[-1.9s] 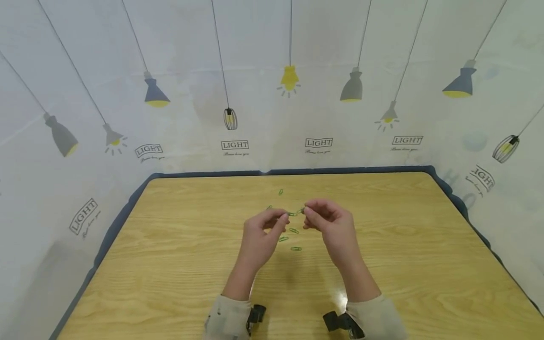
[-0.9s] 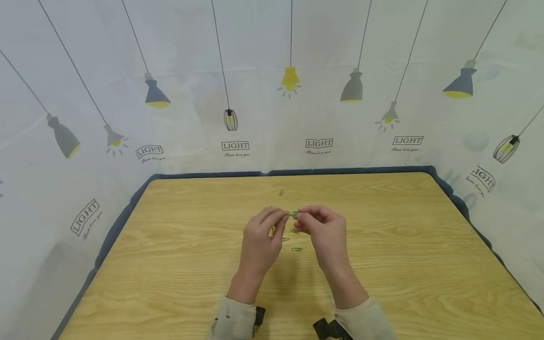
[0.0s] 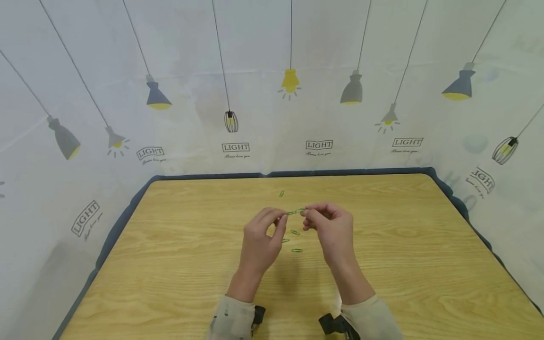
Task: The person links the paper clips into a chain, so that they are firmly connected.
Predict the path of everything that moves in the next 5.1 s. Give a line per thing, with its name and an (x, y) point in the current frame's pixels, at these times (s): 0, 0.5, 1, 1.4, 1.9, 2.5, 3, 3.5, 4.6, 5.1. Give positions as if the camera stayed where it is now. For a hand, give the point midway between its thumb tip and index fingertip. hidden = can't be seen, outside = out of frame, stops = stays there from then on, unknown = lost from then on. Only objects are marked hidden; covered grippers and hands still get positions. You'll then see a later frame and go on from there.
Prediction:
green paper clip chain: (290, 214) (290, 232) (287, 234) (286, 220) (285, 220) (281, 214) (279, 214) (277, 213) (272, 224) (274, 218)
green paper clip: (301, 210) (293, 211) (291, 213) (289, 214) (288, 216) (283, 211) (281, 211) (278, 209) stops
left hand: (289, 214) (295, 213) (290, 213) (289, 214) (287, 215) (282, 212) (279, 210) stops
right hand: (304, 208) (297, 208) (294, 210) (293, 213) (290, 216) (291, 209) (294, 226) (293, 228) (293, 233) (290, 231)

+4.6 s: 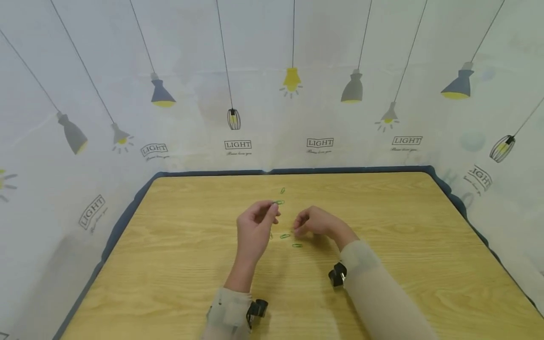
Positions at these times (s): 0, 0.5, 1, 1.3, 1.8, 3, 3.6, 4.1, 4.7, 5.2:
green paper clip chain: (274, 219) (275, 213) (274, 216) (273, 226) (281, 225) (283, 231) (284, 229) (285, 226) (288, 233) (283, 236)
green paper clip: (279, 202) (278, 204) (277, 207) (280, 210) (287, 212) hidden hidden hidden hidden hidden
green paper clip: (292, 231) (291, 231) (292, 219) (293, 217) (302, 208) (297, 212) stops
left hand: (278, 203) (279, 204) (277, 207) (278, 210) (287, 212) (291, 216) (290, 216) (289, 215) (295, 212) (290, 213)
right hand: (294, 228) (291, 227) (293, 213) (296, 212) (303, 208) (298, 210) (296, 212) (298, 211) stops

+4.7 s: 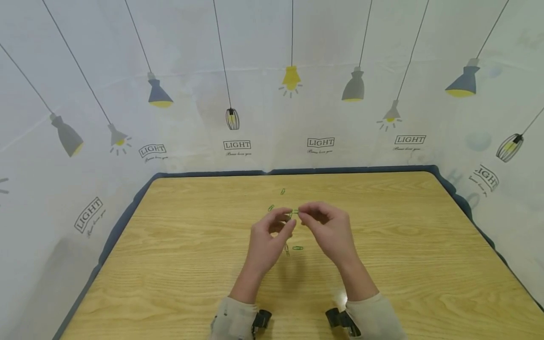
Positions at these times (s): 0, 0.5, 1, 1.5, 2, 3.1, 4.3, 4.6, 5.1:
green paper clip chain: (287, 236) (282, 238) (281, 238) (280, 238) (280, 241) stops
green paper clip: (298, 248) (298, 248) (298, 248) (298, 248) (298, 248) (296, 248) (287, 206) (285, 212) (288, 215)
right hand: (299, 210) (298, 210) (293, 217) (292, 230) (299, 234) (298, 243) (289, 205) (287, 209) (290, 211)

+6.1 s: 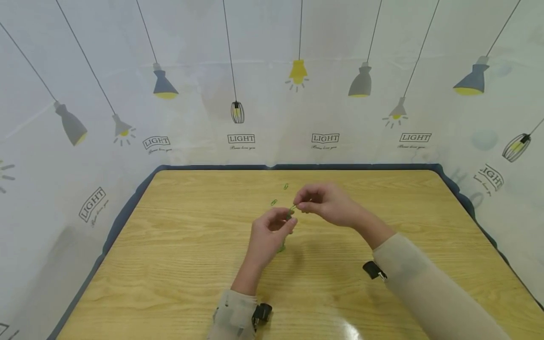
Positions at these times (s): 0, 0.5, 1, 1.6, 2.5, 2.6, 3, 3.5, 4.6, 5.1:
green paper clip: (294, 208) (288, 210) (284, 208) (280, 207) (280, 207) (280, 207) (280, 207) (281, 207) (280, 209) (287, 209)
green paper clip: (288, 232) (288, 232) (288, 232) (288, 232) (288, 232) (288, 232) (288, 234) (289, 234) (303, 196) (299, 198)
left hand: (295, 214) (289, 211) (283, 210) (280, 208) (279, 208) (279, 208) (279, 208) (280, 208) (281, 209) (286, 209)
right hand: (296, 205) (293, 207) (295, 209) (290, 216) (288, 228) (288, 229) (290, 229) (290, 228) (301, 195) (300, 195)

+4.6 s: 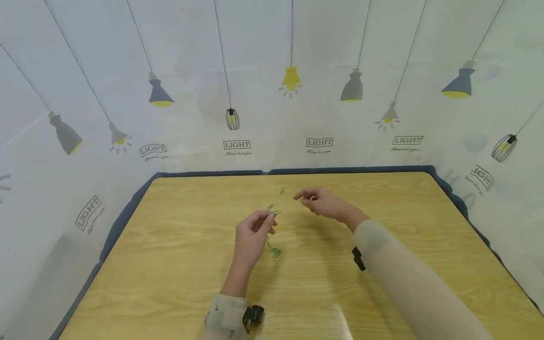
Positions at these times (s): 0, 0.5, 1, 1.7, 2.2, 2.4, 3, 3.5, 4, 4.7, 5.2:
green paper clip: (298, 199) (294, 202) (287, 218) (289, 218) (296, 214) (298, 213) (291, 216) (289, 218) (286, 221) (262, 211) (263, 214)
left hand: (276, 213) (281, 213) (284, 218) (286, 219) (285, 219) (287, 219) (290, 213) (287, 217) (284, 220) (261, 213) (263, 214)
right hand: (297, 198) (295, 198) (291, 217) (291, 217) (298, 214) (300, 212) (293, 216) (291, 215) (289, 218) (286, 199) (283, 200)

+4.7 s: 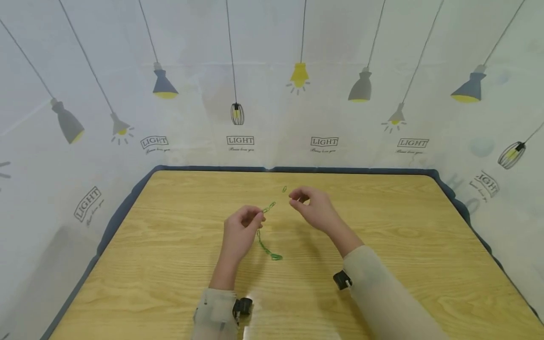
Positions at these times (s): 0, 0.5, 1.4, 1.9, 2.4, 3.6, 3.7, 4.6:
green paper clip: (272, 205) (272, 205) (272, 205) (272, 205) (274, 206) (276, 206) (278, 207) (284, 213)
right hand: (290, 198) (286, 198) (274, 201) (273, 202) (273, 202) (279, 205) (280, 205) (285, 210)

